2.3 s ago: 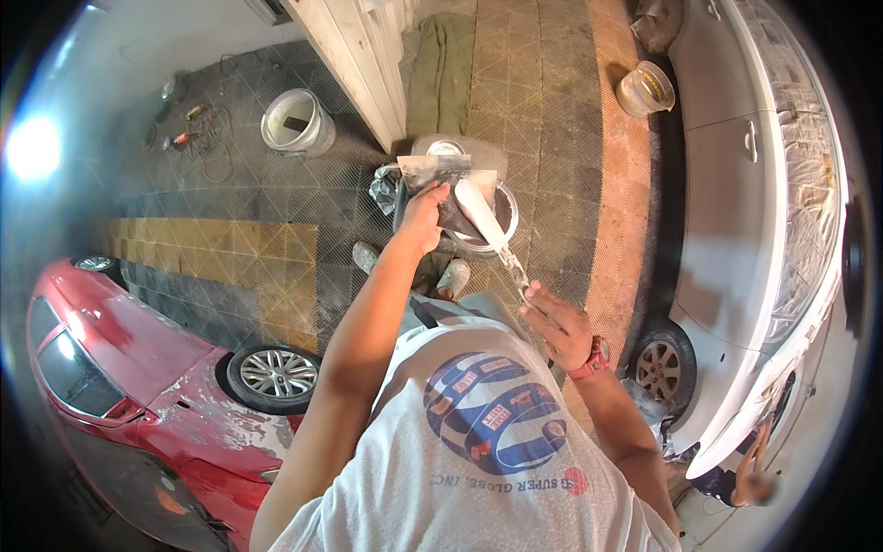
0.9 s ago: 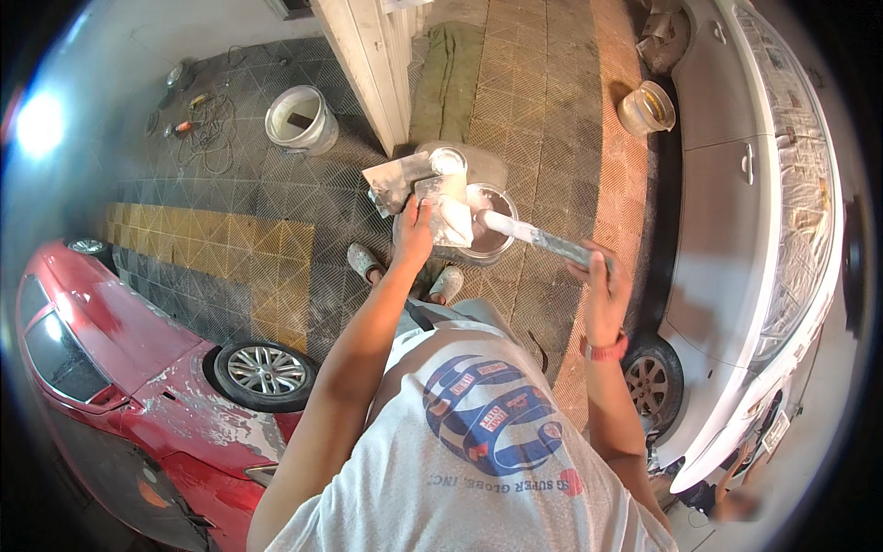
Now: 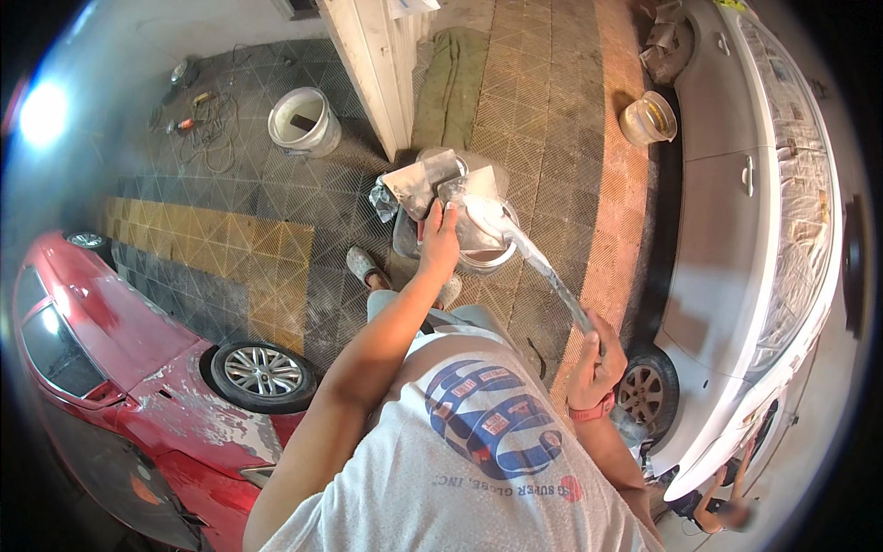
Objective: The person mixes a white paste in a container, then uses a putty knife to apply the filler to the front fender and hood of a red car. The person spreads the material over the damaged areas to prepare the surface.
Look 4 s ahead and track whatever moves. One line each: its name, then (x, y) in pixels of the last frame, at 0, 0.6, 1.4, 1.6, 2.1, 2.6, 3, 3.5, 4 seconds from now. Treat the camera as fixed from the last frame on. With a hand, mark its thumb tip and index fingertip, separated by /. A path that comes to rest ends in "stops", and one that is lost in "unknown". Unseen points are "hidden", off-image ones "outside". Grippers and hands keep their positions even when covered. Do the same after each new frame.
long narrow metal putty knife: (544, 268) (533, 253) stops
flat metal spreader with a mound of filler: (473, 207) (490, 234) (486, 229) (485, 226) (472, 212) (490, 236) (457, 192) (483, 231) (436, 193)
wide rectangular metal spreader: (418, 182) (447, 185) (544, 196) (522, 208) (554, 260) (545, 230) (522, 264) (551, 210) (508, 246)
left hand: (450, 205)/(441, 199) (463, 224)/(455, 211) (460, 209)/(458, 194) (456, 204)/(454, 187) (436, 198)/(421, 191) (456, 218)/(455, 194) (419, 183)/(412, 168) (446, 207)/(461, 197) (400, 188)/(397, 179)
right hand: (592, 333)/(591, 309) (534, 193)/(541, 192) (550, 229)/(539, 189) (528, 234)/(499, 207) (558, 289)/(541, 250) (537, 263)/(541, 214) (530, 262)/(531, 234) (558, 233)/(551, 192) (522, 293)/(483, 269)

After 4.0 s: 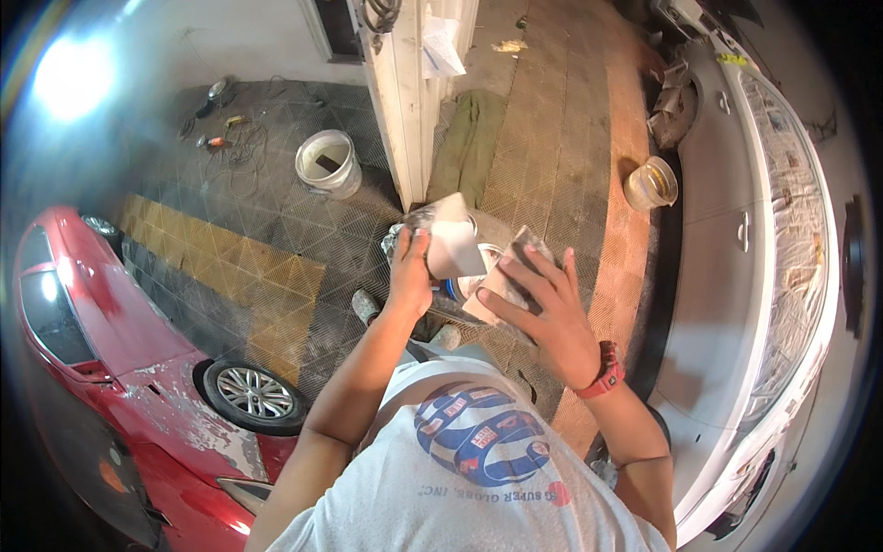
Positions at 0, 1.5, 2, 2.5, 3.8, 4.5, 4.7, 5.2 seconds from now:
flat metal spreader with a mound of filler: (450, 236) (468, 234) (486, 260) (442, 197) (328, 194) (348, 306) (345, 318) (337, 272)
wide rectangular metal spreader: (508, 277) (522, 240) (530, 213) (460, 239) (354, 198) (382, 321) (378, 336) (378, 276)
red hardener tube: hidden hidden hidden hidden hidden (340, 397) (317, 403) (285, 320)
left hand: (420, 228)/(417, 221) (442, 220)/(443, 205) (459, 217)/(464, 203) (412, 202)/(417, 192) (317, 170)/(330, 181) (355, 286)/(366, 297) (355, 298)/(367, 309) (356, 251)/(363, 268)
right hand: (517, 320)/(485, 294) (544, 269)/(523, 224) (540, 246)/(513, 212) (470, 271)/(444, 234) (400, 253)/(413, 239) (337, 388)/(356, 386) (326, 395)/(344, 389) (326, 333)/(335, 319)

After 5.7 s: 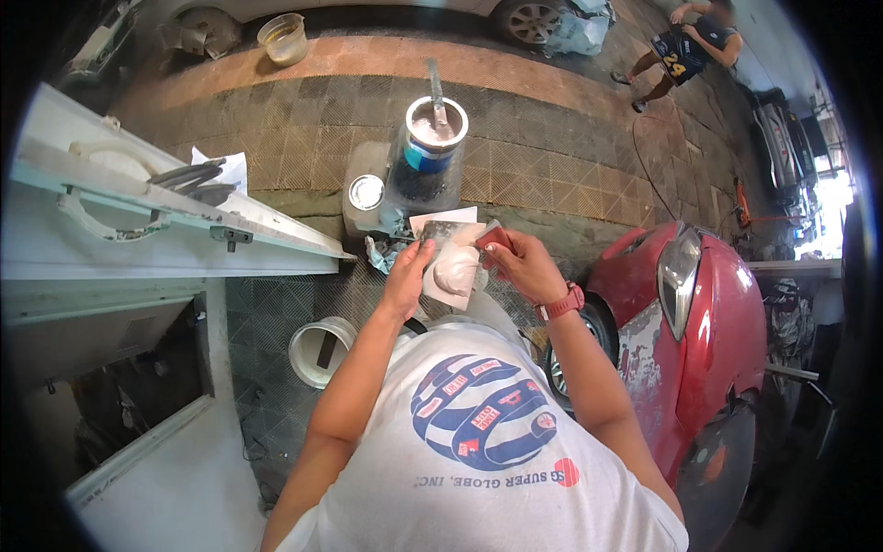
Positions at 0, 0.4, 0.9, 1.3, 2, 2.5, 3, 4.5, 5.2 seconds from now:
flat metal spreader with a mound of filler: (451, 264) (438, 261) (440, 250) (442, 250) (416, 239) (459, 205) (412, 222) (435, 208) (444, 226)
wide rectangular metal spreader: (446, 217) (435, 213) (436, 199) (439, 205) (420, 205) (465, 171) (432, 189) (464, 184) (463, 185)
red hardener tube: (493, 243) (461, 235) (463, 211) (487, 195) (441, 179) (456, 170) (456, 170) (521, 220) (508, 232)
left hand: (430, 241)/(444, 238) (414, 240)/(432, 235) (412, 227)/(428, 222) (417, 232)/(432, 227) (393, 229)/(397, 228) (437, 191)/(444, 189) (393, 205)/(404, 204) (422, 184)/(435, 188) (432, 198)/(447, 204)
right hand: (491, 245)/(483, 247) (476, 237)/(464, 242) (475, 221)/(462, 229) (475, 223)/(467, 229) (447, 189)/(448, 190) (523, 219)/(520, 218) (494, 227)/(493, 231) (510, 223)/(504, 212) (496, 237)/(489, 227)

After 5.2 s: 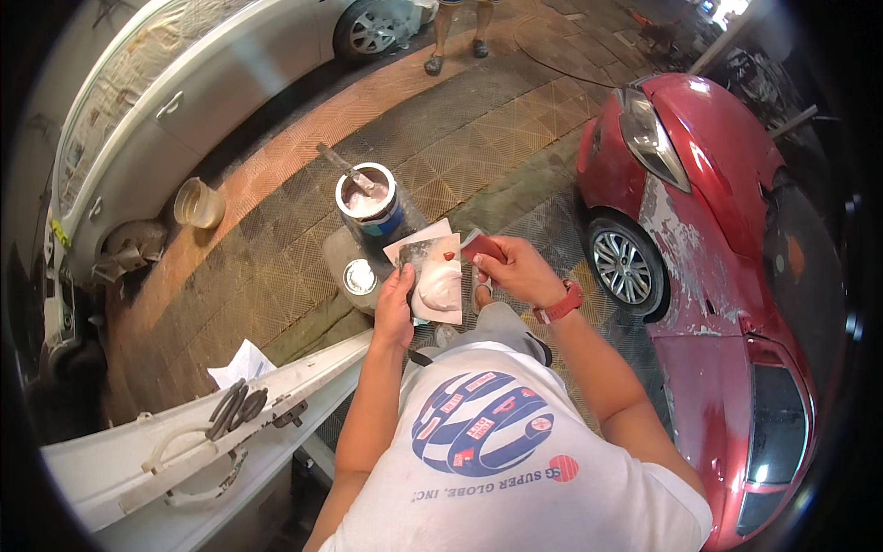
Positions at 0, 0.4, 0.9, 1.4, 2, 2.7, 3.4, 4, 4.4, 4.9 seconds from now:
flat metal spreader with a mound of filler: (433, 279) (442, 287) (449, 289) (396, 296) (393, 335) (395, 352) (427, 293) (643, 315) (675, 330) (660, 275)
wide rectangular metal spreader: (422, 236) (428, 243) (436, 243) (397, 258) (388, 300) (391, 317) (431, 255) (665, 285) (721, 317) (706, 336)
red hardener tube: (483, 250) (484, 249) (487, 252) (494, 232) (397, 253) (399, 263) (406, 242) stops
left hand: (407, 266)/(422, 259) (416, 273)/(428, 266) (425, 274)/(438, 268) (372, 297)/(381, 286) (374, 335)/(370, 332) (369, 355)/(373, 344) (401, 291)/(412, 277) (635, 294)/(638, 290) (681, 309)/(672, 296) (658, 261)/(653, 252)
right hand: (477, 260)/(467, 254) (475, 259)/(469, 260) (483, 259)/(476, 261) (488, 235)/(485, 232) (410, 233)/(415, 208) (399, 242)/(407, 202) (565, 326)/(584, 306) (656, 300)/(645, 284) (716, 338)/(725, 313) (693, 369)/(697, 346)

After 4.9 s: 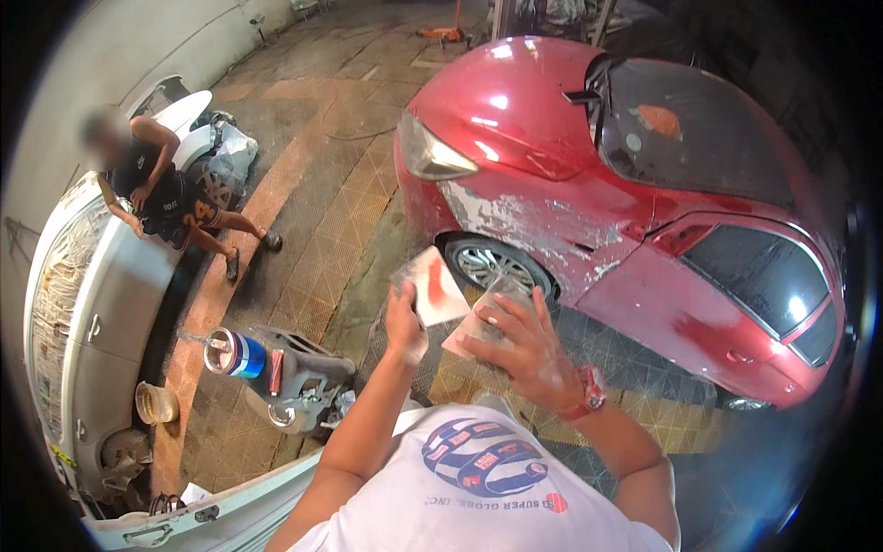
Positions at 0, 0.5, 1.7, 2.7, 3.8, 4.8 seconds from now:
flat metal spreader with a mound of filler: (432, 287) (444, 286) (416, 286) (427, 294) (426, 283) (410, 283)
wide rectangular metal spreader: (486, 320) (475, 295) (478, 318) (488, 295) (482, 308) (471, 318)
left hand: (410, 280)/(416, 271) (415, 272)/(425, 263) (397, 280)/(400, 268) (403, 285)/(405, 277) (398, 276)/(403, 263) (381, 277)/(381, 266)
right hand: (502, 361)/(467, 342) (478, 316)/(478, 279) (483, 347)/(448, 331) (501, 320)/(475, 285) (479, 323)/(480, 294) (469, 351)/(444, 334)

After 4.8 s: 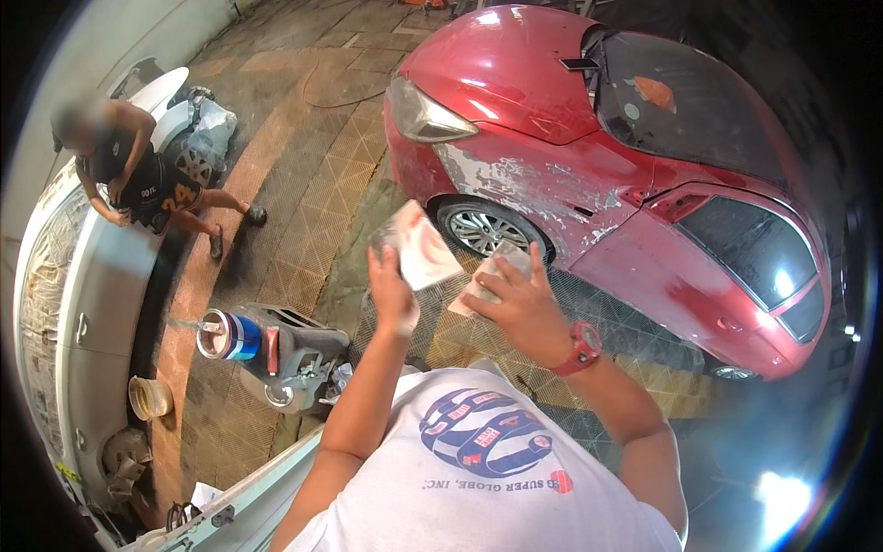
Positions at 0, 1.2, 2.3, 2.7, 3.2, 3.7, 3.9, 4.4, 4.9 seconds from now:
flat metal spreader with a mound of filler: (418, 247) (464, 281) (450, 255) (466, 270) (438, 250) (465, 258) (453, 255) (455, 257) (448, 268)
wide rectangular metal spreader: (491, 280) (498, 237) (505, 264) (528, 242) (478, 290) (510, 263) (492, 271) (486, 283) (501, 264)
left hand: (388, 242)/(384, 231) (436, 250)/(435, 238) (426, 250)/(430, 239) (444, 254)/(444, 239) (418, 245)/(424, 236) (434, 247)/(432, 234) (428, 245)/(429, 235) (427, 245)/(426, 234) (428, 254)/(436, 241)
right hand: (489, 315)/(464, 299) (508, 267)/(481, 240) (508, 291)/(509, 245) (536, 275)/(514, 243) (499, 318)/(468, 289) (523, 278)/(488, 255) (509, 296)/(479, 259) (495, 308)/(458, 291) (510, 286)/(491, 252)

